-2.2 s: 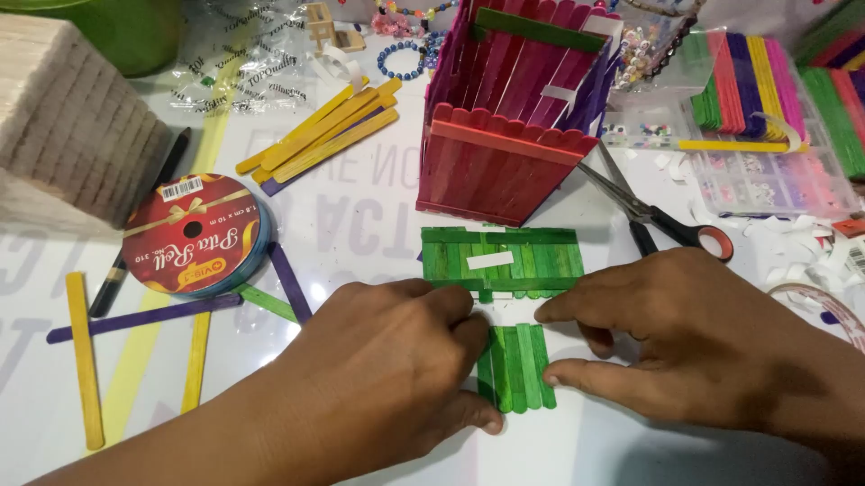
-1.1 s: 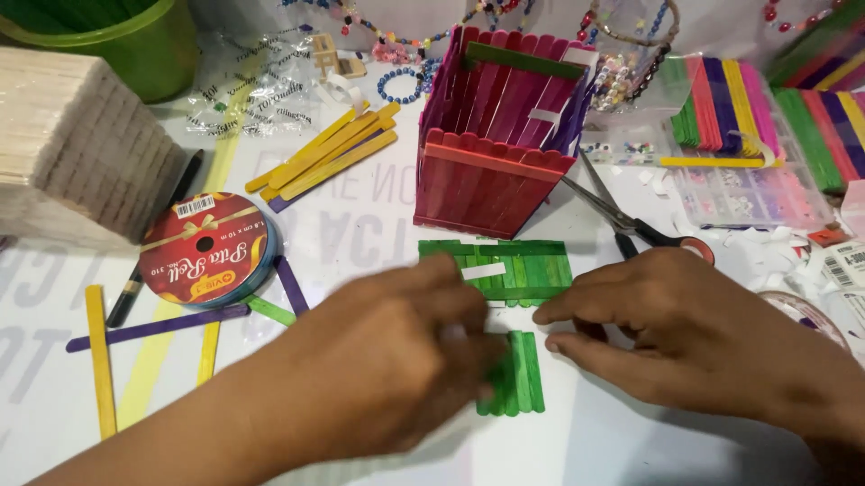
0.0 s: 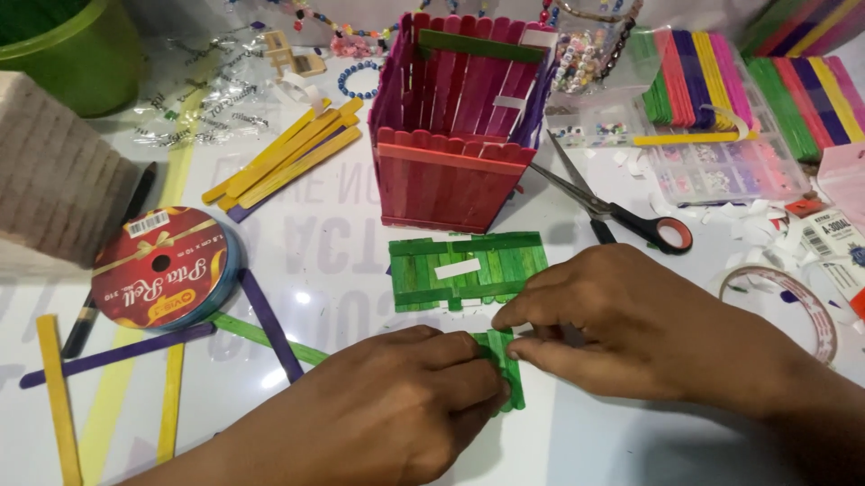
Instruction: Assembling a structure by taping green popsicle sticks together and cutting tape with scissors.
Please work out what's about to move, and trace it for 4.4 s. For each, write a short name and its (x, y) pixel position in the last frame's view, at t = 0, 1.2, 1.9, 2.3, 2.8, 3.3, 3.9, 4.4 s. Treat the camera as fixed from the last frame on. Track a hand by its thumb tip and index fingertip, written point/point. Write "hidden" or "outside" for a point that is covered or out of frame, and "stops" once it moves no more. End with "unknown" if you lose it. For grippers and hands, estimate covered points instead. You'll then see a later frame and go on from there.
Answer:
left hand: (481, 418)/(466, 409) (485, 415)/(475, 407) (493, 406)/(471, 403) (493, 411)/(471, 408) (494, 405)/(475, 406) (348, 205)/(379, 170) (430, 389)/(416, 352) (433, 400)/(392, 391)
right hand: (511, 342)/(499, 339) (518, 331)/(593, 342) (514, 335)/(572, 354) (516, 337)/(588, 346) (517, 339)/(522, 354) (622, 188)/(618, 173) (631, 168)/(630, 159) (626, 178)/(616, 166)

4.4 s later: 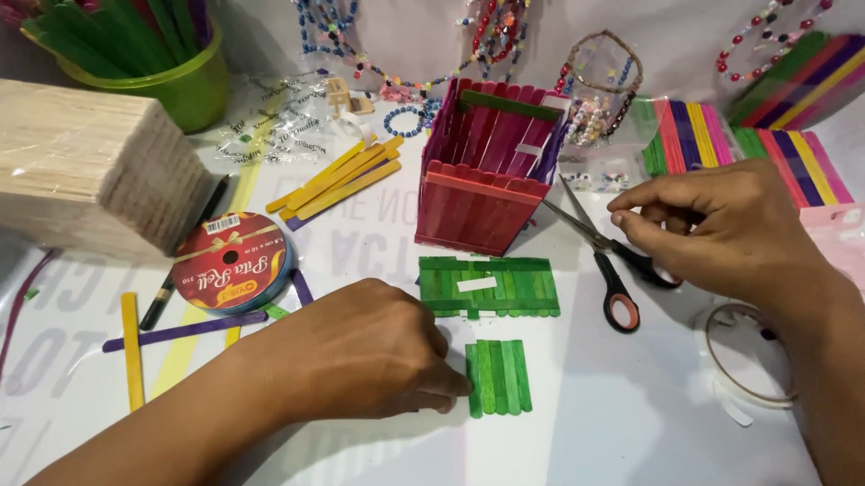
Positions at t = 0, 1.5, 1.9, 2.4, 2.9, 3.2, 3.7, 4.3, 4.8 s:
green popsicle stick: (277, 313) (277, 313) (277, 313) (277, 313) (277, 313) (277, 313) (277, 313) (356, 333) (376, 283)
left hand: (449, 395)/(414, 384) (329, 140)/(340, 110) (266, 112)/(249, 93) (271, 98)/(274, 83) (301, 116)/(308, 123) (327, 336)/(330, 310) (323, 318)/(330, 327) (335, 330)/(335, 335) (393, 263)/(385, 241)
right hand: (624, 219)/(616, 208) (642, 187)/(643, 175) (643, 182)/(642, 172) (646, 182)/(645, 170) (659, 159)/(656, 156) (654, 163)/(652, 154) (652, 168)/(655, 161) (650, 177)/(655, 165) (685, 158)/(696, 146)

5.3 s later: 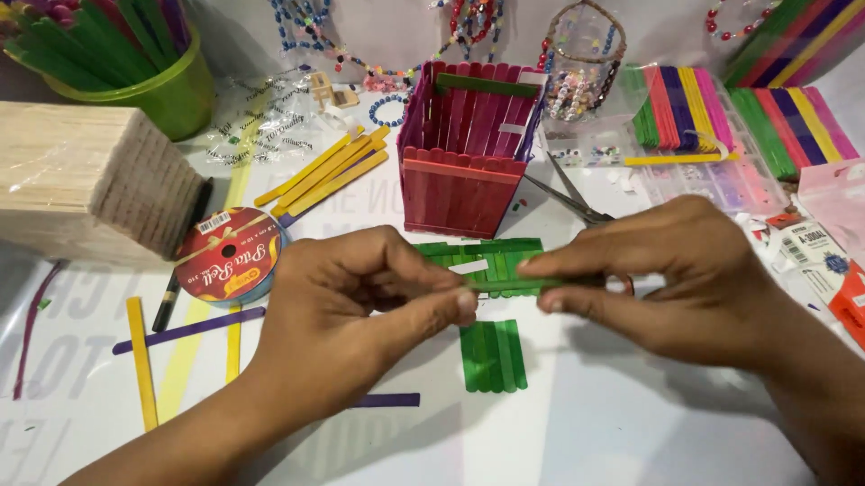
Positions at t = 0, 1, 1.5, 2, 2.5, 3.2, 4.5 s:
green popsicle stick: (495, 286) (477, 331) (519, 329) (506, 330) (489, 325) (488, 321) (479, 317)
left hand: (471, 305)/(450, 298) (465, 329)/(465, 335) (457, 293)/(453, 314) (443, 336)/(434, 354) (447, 332)/(456, 342) (456, 331)/(432, 354) (449, 321)/(416, 341)
right hand: (537, 312)/(524, 268) (546, 337)/(528, 333) (557, 331)/(555, 343) (531, 330)/(536, 348) (532, 328)/(530, 346) (526, 328)/(525, 346) (522, 322)/(530, 344)

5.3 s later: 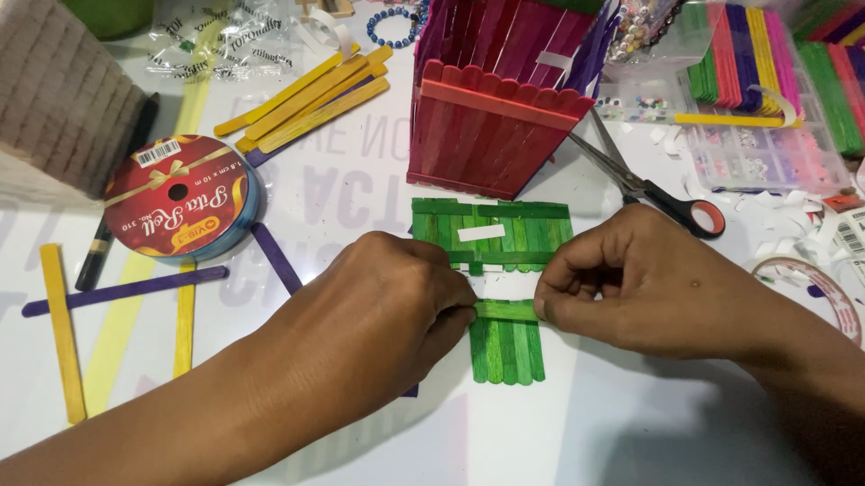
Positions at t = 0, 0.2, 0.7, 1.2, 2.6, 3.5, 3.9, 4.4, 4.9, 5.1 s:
green popsicle stick: (520, 311) (522, 311) (520, 310) (518, 310) (546, 277) (537, 224) (543, 205) (399, 8) (527, 152) (542, 172)
black and red scissors: (637, 188) (637, 188) (637, 188) (637, 188) (637, 188) (668, 204) (864, 142) (607, 218) (537, 251) (543, 259)
left hand: (464, 309)/(440, 329) (466, 310)/(439, 333) (469, 308)/(442, 335) (465, 306)/(441, 330) (493, 314)/(500, 315) (476, 258)/(489, 262) (478, 241)/(487, 246) (363, 115)/(374, 135) (464, 204)/(463, 222) (477, 226)/(472, 248)
right hand: (537, 306)/(537, 327) (540, 307)/(539, 328) (542, 305)/(541, 329) (538, 308)/(543, 332) (716, 190)/(711, 192) (715, 249)/(695, 224) outside/(840, 87) (754, 391)/(563, 243) (560, 392)/(546, 287) (549, 391)/(556, 304)

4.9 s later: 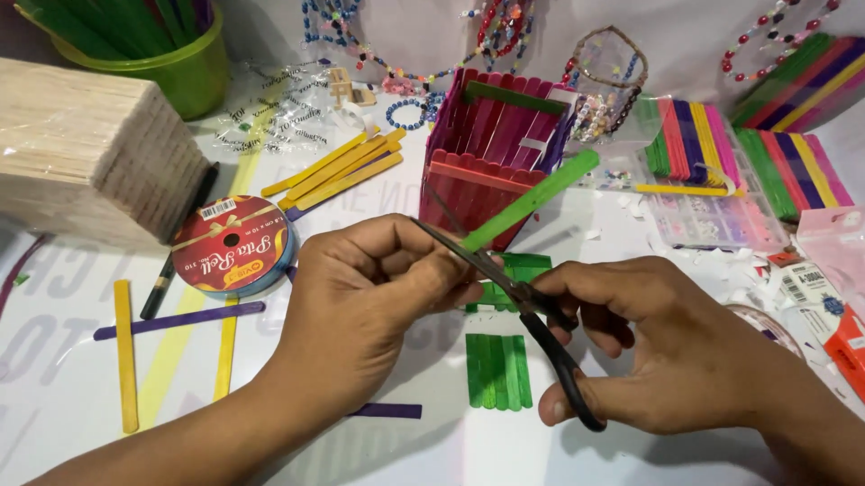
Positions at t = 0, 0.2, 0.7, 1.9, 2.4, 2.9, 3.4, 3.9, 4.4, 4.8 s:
green popsicle stick: (507, 219) (518, 233) (531, 246) (611, 251) (594, 296) (572, 259) (509, 285) (490, 286) (500, 317) (500, 319)
black and red scissors: (520, 294) (525, 301) (537, 318) (590, 323) (613, 347) (676, 271) (651, 245) (629, 238) stops
left hand: (461, 255)/(461, 269) (471, 272)/(467, 288) (483, 282)/(481, 292) (570, 279)/(572, 285) (584, 311)/(595, 316) (563, 268)/(581, 261) (498, 293)/(512, 267) (483, 287)/(484, 261) (496, 322)/(491, 311) (485, 320)/(493, 328)
right hand: (543, 416)/(529, 325) (533, 413)/(537, 339) (538, 454)/(567, 372) (575, 413)/(592, 352) (592, 449)/(623, 392) (674, 362)/(700, 287) (648, 316)/(717, 262) (535, 299)/(527, 255) (517, 324)/(512, 308) (516, 322)/(527, 324)

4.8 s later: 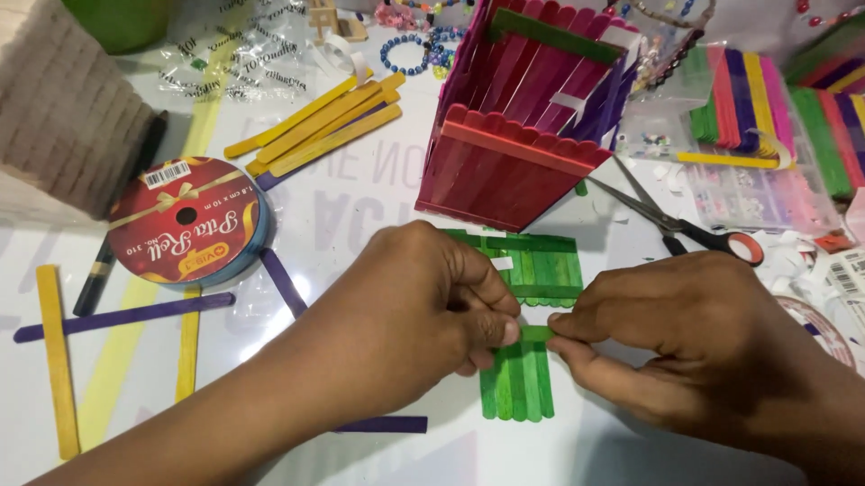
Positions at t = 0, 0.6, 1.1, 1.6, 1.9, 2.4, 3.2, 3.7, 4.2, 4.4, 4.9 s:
green popsicle stick: (527, 333) (512, 346) (514, 340) (516, 343) (522, 342) (541, 345) (508, 172) (550, 233) (565, 283) (619, 410) (614, 421)
white tape roll: (811, 328) (811, 328) (811, 328) (811, 328) (811, 328) (811, 328) (811, 328) (811, 328) outside (714, 255) (666, 278)
left hand: (507, 332)/(517, 343) (468, 336)/(475, 346) (492, 349)/(469, 366) (489, 343)/(446, 372) (489, 338)/(452, 370) (506, 347)/(485, 376) (491, 190)/(484, 172) (525, 249)/(543, 233) (553, 288)/(560, 292) (608, 406)/(617, 408) (625, 389)/(610, 410)
right hand: (548, 340)/(561, 342) (541, 356)/(535, 347) (535, 352)/(535, 340) (535, 357)/(532, 341) (559, 318)/(560, 322) (550, 361)/(546, 347) (822, 252)/(836, 209) (821, 340)/(862, 359) outside (777, 192)/(815, 181) (785, 293)/(788, 289)

